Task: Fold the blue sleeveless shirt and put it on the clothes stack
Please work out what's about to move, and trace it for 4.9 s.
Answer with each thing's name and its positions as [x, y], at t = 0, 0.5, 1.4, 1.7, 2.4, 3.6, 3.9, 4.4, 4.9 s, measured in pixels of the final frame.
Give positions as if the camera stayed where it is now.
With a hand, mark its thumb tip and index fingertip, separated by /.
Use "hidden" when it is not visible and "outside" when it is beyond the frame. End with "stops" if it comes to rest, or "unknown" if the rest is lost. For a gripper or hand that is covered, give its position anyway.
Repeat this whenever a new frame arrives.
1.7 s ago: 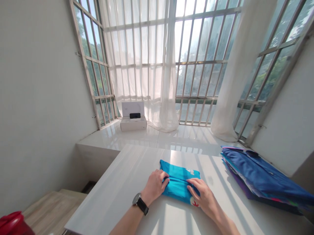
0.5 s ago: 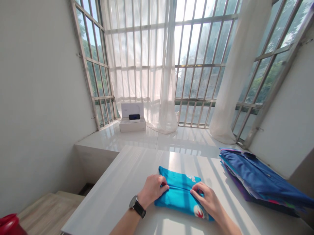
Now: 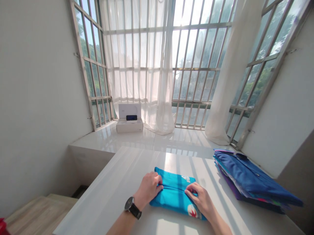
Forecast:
turquoise blue sleeveless shirt: [176, 191] [178, 190] [179, 200] [177, 194] [174, 190] [176, 196] stops
left hand: [163, 184]/[162, 185] [185, 193]/[182, 182] [185, 200]/[183, 184] [183, 196]/[182, 185] [173, 187]/[166, 180] [156, 174]/[153, 175] [158, 175]/[158, 171] [161, 175]/[161, 173] [162, 176]/[162, 177]
right hand: [185, 188]/[187, 193] [187, 187]/[187, 193] [179, 198]/[181, 183] [181, 193]/[180, 181] [180, 197]/[180, 198] [190, 181]/[192, 182] [190, 180]/[193, 180] [187, 179]/[189, 176] [189, 179]/[189, 182]

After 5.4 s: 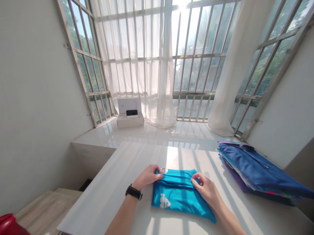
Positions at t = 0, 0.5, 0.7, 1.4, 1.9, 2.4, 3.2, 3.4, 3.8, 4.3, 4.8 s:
left hand: [162, 177]/[160, 175] [164, 174]/[163, 172] [160, 174]/[159, 174] [160, 186]/[154, 184] [166, 184]/[162, 185] [168, 189]/[169, 185] [174, 192]/[181, 190] [175, 192]/[182, 192] [171, 187]/[175, 184] [166, 183]/[162, 184] [160, 179]/[156, 180]
right hand: [192, 178]/[193, 180] [194, 178]/[196, 179] [195, 178]/[198, 180] [189, 180]/[189, 184] [189, 180]/[190, 184] [189, 179]/[189, 183] [192, 190]/[182, 184] [186, 194]/[180, 189] [190, 193]/[193, 194] [193, 186]/[202, 194] [195, 186]/[204, 197]

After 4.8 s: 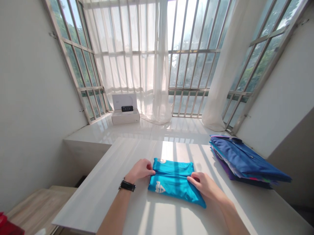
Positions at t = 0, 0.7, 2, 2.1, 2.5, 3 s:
left hand: [155, 172]/[151, 173] [163, 177]/[162, 178] [160, 175]/[158, 177] [160, 171]/[158, 174] [160, 171]/[157, 172] [179, 173]/[179, 165]
right hand: [188, 177]/[195, 186] [187, 179]/[197, 186] [184, 176]/[187, 180] [185, 176]/[188, 179] [185, 173]/[187, 176] [187, 174]/[187, 176]

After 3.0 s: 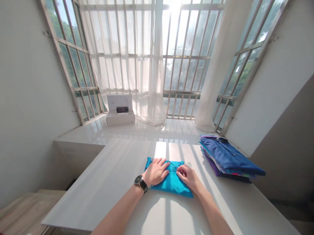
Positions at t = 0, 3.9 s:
turquoise blue sleeveless shirt: [168, 176] [232, 139]
left hand: [170, 171]/[171, 163] [155, 195]/[163, 188]
right hand: [178, 171]/[178, 173] [239, 147]/[234, 139]

